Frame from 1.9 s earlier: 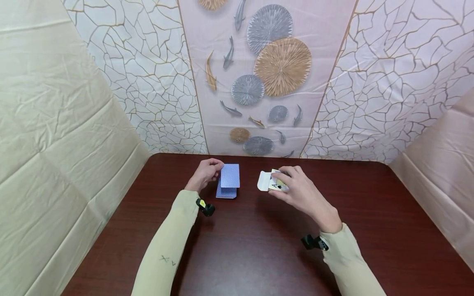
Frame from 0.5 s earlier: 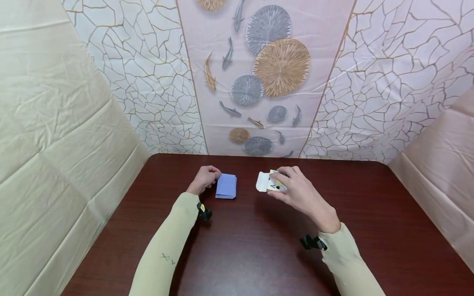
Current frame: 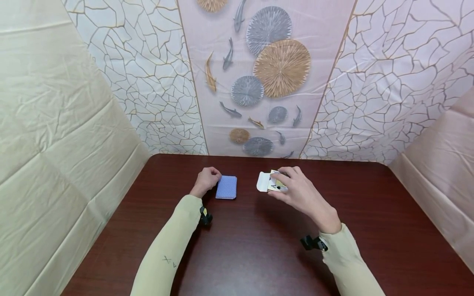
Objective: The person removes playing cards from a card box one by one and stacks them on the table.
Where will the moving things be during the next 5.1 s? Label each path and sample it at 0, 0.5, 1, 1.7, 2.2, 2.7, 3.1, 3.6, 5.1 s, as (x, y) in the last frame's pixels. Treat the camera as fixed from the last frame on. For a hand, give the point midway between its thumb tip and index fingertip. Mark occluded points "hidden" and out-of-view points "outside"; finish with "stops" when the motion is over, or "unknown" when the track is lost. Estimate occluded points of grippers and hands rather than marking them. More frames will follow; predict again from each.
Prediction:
left hand: (225, 175) (226, 175) (226, 176) (224, 171) (227, 167) (233, 169) (245, 171) (259, 175) (270, 186)

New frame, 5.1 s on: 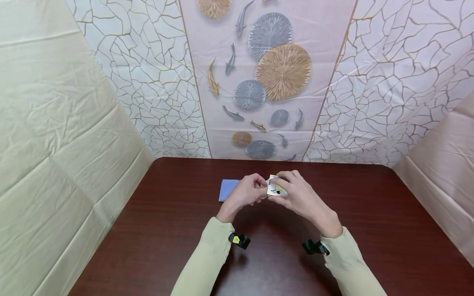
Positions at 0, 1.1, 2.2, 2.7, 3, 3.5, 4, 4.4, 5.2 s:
blue-backed playing card: hidden hidden (265, 184) (265, 182) (264, 181) (263, 178) (262, 178) (261, 177) (256, 178)
left hand: (272, 188) (270, 192) (266, 186) (265, 182) (261, 180) (259, 178) (259, 177) (257, 177) (247, 170)

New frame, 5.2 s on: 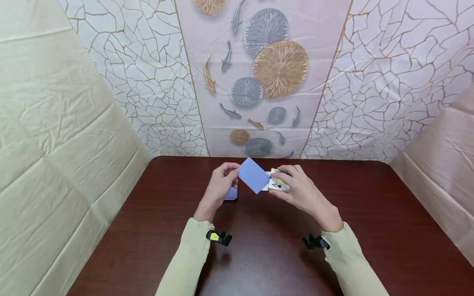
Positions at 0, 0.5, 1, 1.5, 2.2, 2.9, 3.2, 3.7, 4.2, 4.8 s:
blue-backed playing card: (253, 176) (245, 173) (238, 174) (231, 177) (228, 178) (227, 182) (226, 184) stops
left hand: (244, 168) (238, 164) (235, 163) (230, 165) (228, 166) (229, 170) (228, 172) stops

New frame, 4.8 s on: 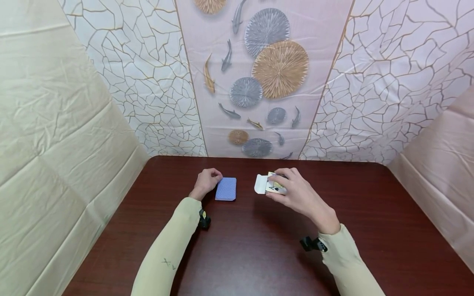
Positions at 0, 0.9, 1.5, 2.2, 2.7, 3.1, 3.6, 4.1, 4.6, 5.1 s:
left hand: (227, 176) (232, 167) (244, 170) (261, 181) (265, 186) (265, 189) (266, 192) (265, 192) (264, 194) (262, 195)

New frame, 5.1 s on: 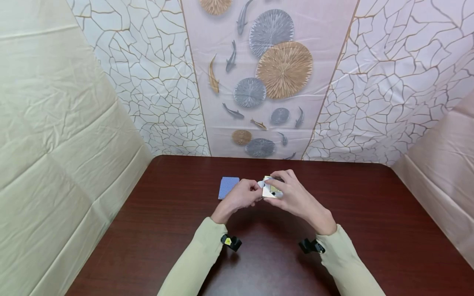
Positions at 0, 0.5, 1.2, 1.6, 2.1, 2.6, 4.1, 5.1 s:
blue-backed playing card: hidden (263, 183) (263, 184) (263, 183) (262, 180) (262, 179) (251, 173) (238, 173)
left hand: (265, 195) (266, 192) (264, 187) (263, 185) (259, 181) (257, 179) (241, 167) (232, 163)

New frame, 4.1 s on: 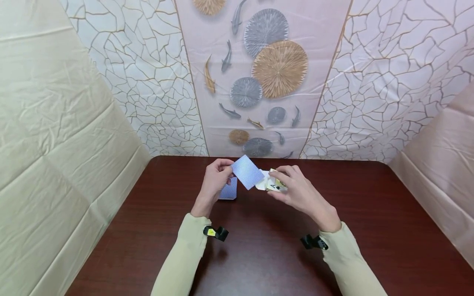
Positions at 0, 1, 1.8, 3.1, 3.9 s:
white playing card box: (274, 182) (272, 186) (272, 185) (277, 190) (290, 192)
blue-backed playing card: (248, 173) (235, 173) (229, 179) (226, 187) (227, 187)
left hand: (238, 166) (229, 163) (226, 167) (225, 175) (227, 175)
right hand: (273, 184) (271, 188) (272, 187) (276, 191) (289, 194)

